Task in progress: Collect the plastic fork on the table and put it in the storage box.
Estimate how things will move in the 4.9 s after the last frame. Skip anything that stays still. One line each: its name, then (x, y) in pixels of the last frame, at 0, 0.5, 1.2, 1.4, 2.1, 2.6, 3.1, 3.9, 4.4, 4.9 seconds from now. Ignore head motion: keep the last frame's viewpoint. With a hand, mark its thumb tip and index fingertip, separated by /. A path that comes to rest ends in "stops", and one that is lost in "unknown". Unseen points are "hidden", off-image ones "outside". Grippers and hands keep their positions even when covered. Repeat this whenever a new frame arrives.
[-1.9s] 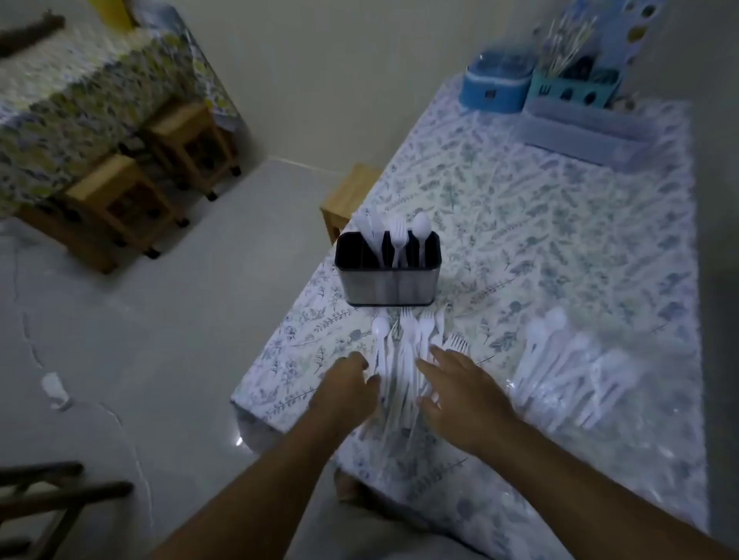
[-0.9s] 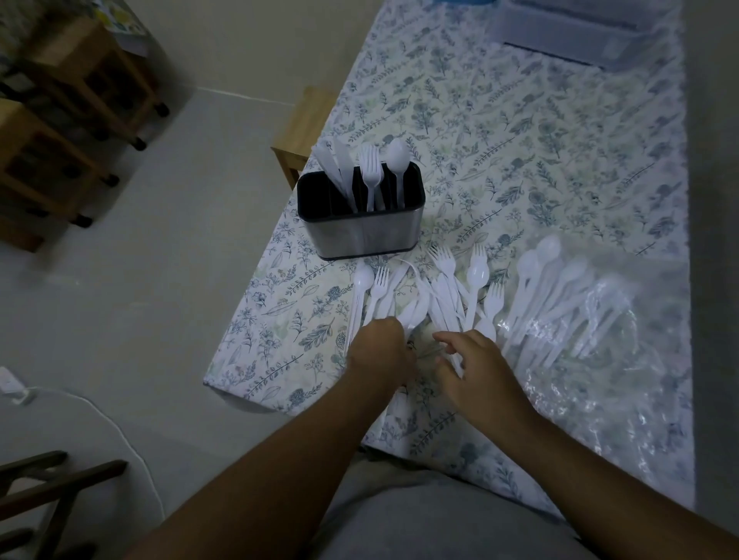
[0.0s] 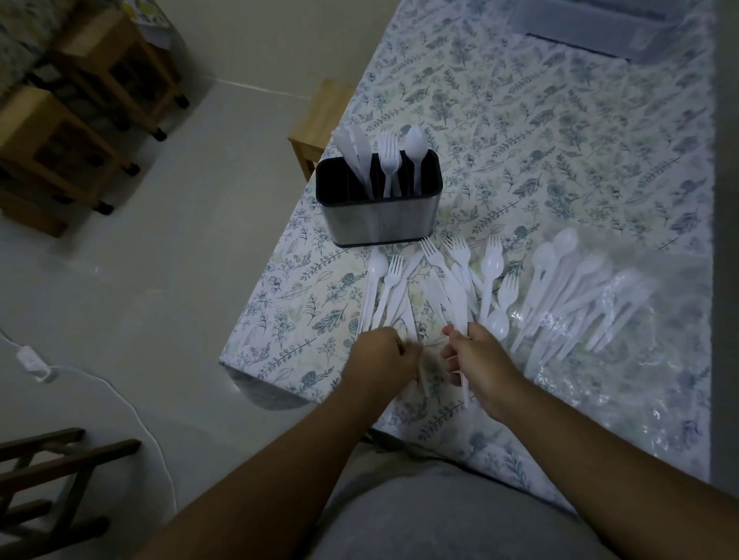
bunch of white plastic knives: (461, 323) (455, 327) (463, 332) (489, 331) (485, 334) (466, 336) (475, 333) (521, 353) (491, 350) (465, 342)
left hand: (419, 341)/(403, 359) (424, 344)/(412, 354) (447, 354)/(440, 350) (447, 327)/(441, 337) (437, 343)/(422, 345) (406, 321)/(404, 313) (387, 294)/(380, 300) (474, 328)/(453, 320) (417, 345)/(400, 344) (448, 353)/(441, 360)
right hand: (452, 332)/(442, 334) (442, 332)/(437, 341) (443, 327)/(442, 338) (478, 326)/(469, 337) (466, 353)/(463, 339) (452, 336)/(446, 332) (453, 340)/(452, 333) (493, 352)/(493, 337) (467, 355)/(469, 349) (448, 331)/(444, 333)

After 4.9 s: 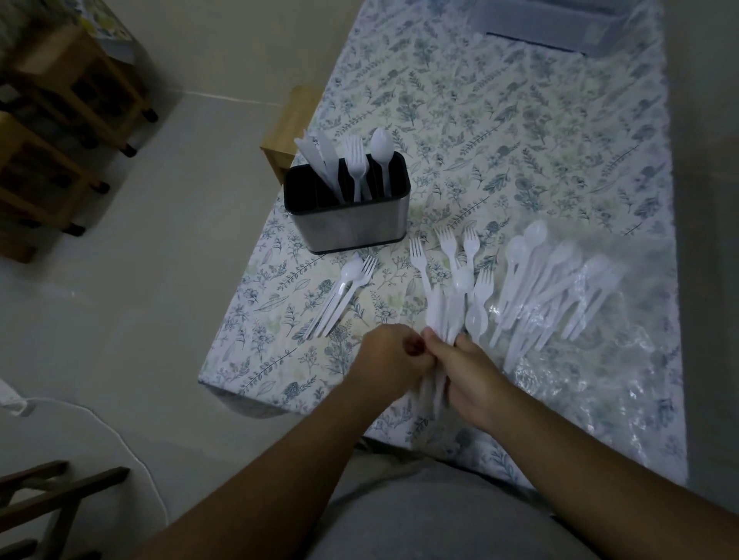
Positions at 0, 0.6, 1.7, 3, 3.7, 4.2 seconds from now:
bunch of white plastic knives: (442, 341) (511, 356) (458, 335) (414, 323) (330, 139) (318, 171)
left hand: (428, 353)/(422, 360) (433, 338)/(423, 298) (352, 316)/(340, 304) (405, 331)/(408, 349) (324, 168)/(330, 174) (313, 190)/(321, 194)
right hand: (427, 330)/(423, 333) (490, 349)/(486, 348) (438, 337)/(434, 334) (418, 308)/(394, 318) (334, 149)/(321, 151) (323, 190)/(324, 174)

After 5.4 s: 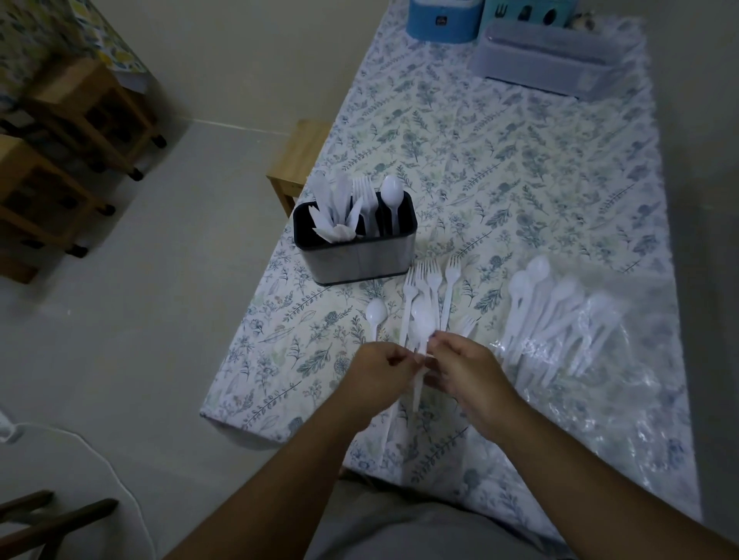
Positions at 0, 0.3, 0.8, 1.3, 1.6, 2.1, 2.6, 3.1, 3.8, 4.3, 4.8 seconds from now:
bunch of white plastic forks: (425, 329) (443, 340) (466, 341) (465, 330) (478, 332) (478, 319) (496, 352) (495, 337) (492, 339) (486, 314) (505, 319)
left hand: (417, 353)/(419, 367) (413, 323)/(409, 331) (401, 300)/(398, 315) (448, 330)/(456, 337) (434, 298)/(427, 301) (444, 307)/(450, 314) (458, 329)/(451, 329) (485, 319)/(476, 322) (434, 274)/(430, 288) (482, 289)/(478, 302) (483, 275)/(478, 282)
right hand: (431, 342)/(423, 339) (437, 344)/(439, 333) (454, 342)/(455, 334) (457, 334)/(459, 322) (464, 337)/(468, 324) (465, 328)/(469, 319) (483, 352)/(488, 342) (480, 342)/(483, 335) (480, 337)/(486, 327) (476, 315)/(484, 313) (496, 317)/(505, 305)

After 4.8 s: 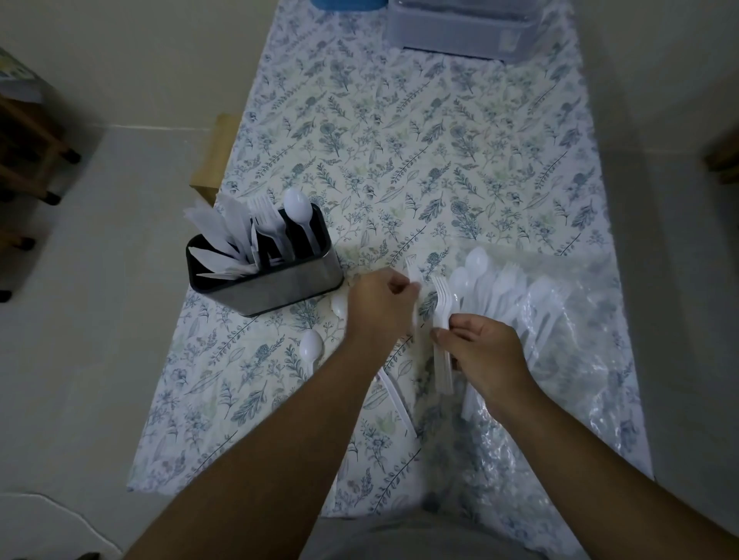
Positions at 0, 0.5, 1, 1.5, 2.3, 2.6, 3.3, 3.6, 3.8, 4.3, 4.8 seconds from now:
bunch of white plastic forks: (442, 330) (406, 322) (301, 237) (283, 204) (265, 230) stops
bunch of white plastic spoons: (385, 379) (385, 379) (385, 379) (385, 379) (349, 360) (387, 370) (399, 378) (405, 371) (410, 372) (391, 375) (384, 373)
left hand: (416, 283)/(412, 292) (408, 323)/(400, 317) (286, 244)/(277, 220) (252, 224)/(253, 196) (326, 391)/(331, 394) (362, 357)/(356, 354) (368, 336)/(373, 344) (362, 316)/(337, 310) (349, 323)/(340, 311) (375, 364)/(378, 358) (372, 360)/(366, 351)
right hand: (433, 330)/(442, 314) (401, 338)/(396, 332) (286, 253)/(279, 228) (257, 225)/(258, 207) (354, 371)/(358, 356) (399, 371)/(397, 355) (395, 377)/(390, 365) (410, 365)/(394, 365) (413, 366)/(396, 360) (388, 367)/(382, 356) (380, 369)/(377, 352)

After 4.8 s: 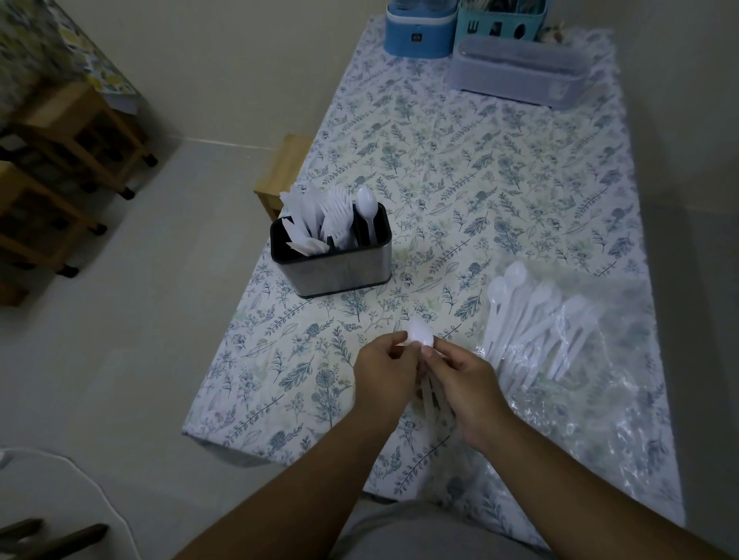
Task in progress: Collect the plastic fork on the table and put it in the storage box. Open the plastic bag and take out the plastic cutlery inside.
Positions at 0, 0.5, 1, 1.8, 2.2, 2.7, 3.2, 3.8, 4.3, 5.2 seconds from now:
bunch of white plastic spoons: (424, 357) (418, 356) (409, 322) (389, 252) (379, 217) stops
clear plastic bag of cutlery: (551, 352) (551, 352) (551, 352) (554, 361) (556, 364) (582, 370) (564, 361) (559, 363) (560, 364) (573, 370)
left hand: (415, 342)/(409, 335) (413, 338)/(402, 330) (399, 305)/(416, 302) (376, 204)/(380, 180) (498, 435)/(512, 401) (450, 456)/(471, 437) (418, 441)/(438, 415) (441, 464)/(457, 423) (446, 468)/(456, 432) (424, 466)/(469, 411)
right hand: (423, 348)/(421, 335) (420, 348)/(414, 334) (414, 329)/(417, 306) (410, 229)/(408, 214) (553, 437)/(536, 418) (502, 471)/(495, 434) (461, 420)/(471, 434) (475, 416)/(478, 428) (470, 413)/(476, 423) (505, 387)/(525, 402)

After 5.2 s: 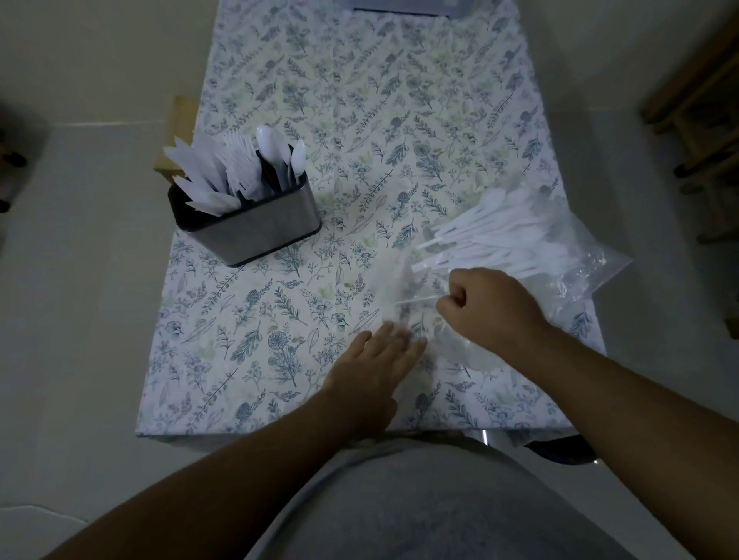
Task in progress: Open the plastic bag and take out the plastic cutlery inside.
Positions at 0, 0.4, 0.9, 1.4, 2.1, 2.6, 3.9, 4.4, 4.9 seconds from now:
clear plastic bag of cutlery: (497, 260) (486, 257) (467, 274) (420, 294) (446, 289) (441, 310) (434, 320) (431, 318) (431, 314)
left hand: (391, 392)/(421, 332) (386, 402)/(411, 353) (382, 309)/(392, 317) (310, 284)/(283, 251) (369, 306)/(357, 274) (363, 312)/(365, 302) (346, 322)/(334, 285) (322, 336)/(346, 286) (354, 303)/(345, 273)
right hand: (447, 299)/(467, 307) (452, 295)/(472, 304) (413, 320)/(435, 334) (465, 278)/(464, 240) (486, 266)/(478, 265) (488, 295)/(481, 287) (480, 295)/(457, 286) (469, 312)/(452, 298) (464, 283)/(453, 280)

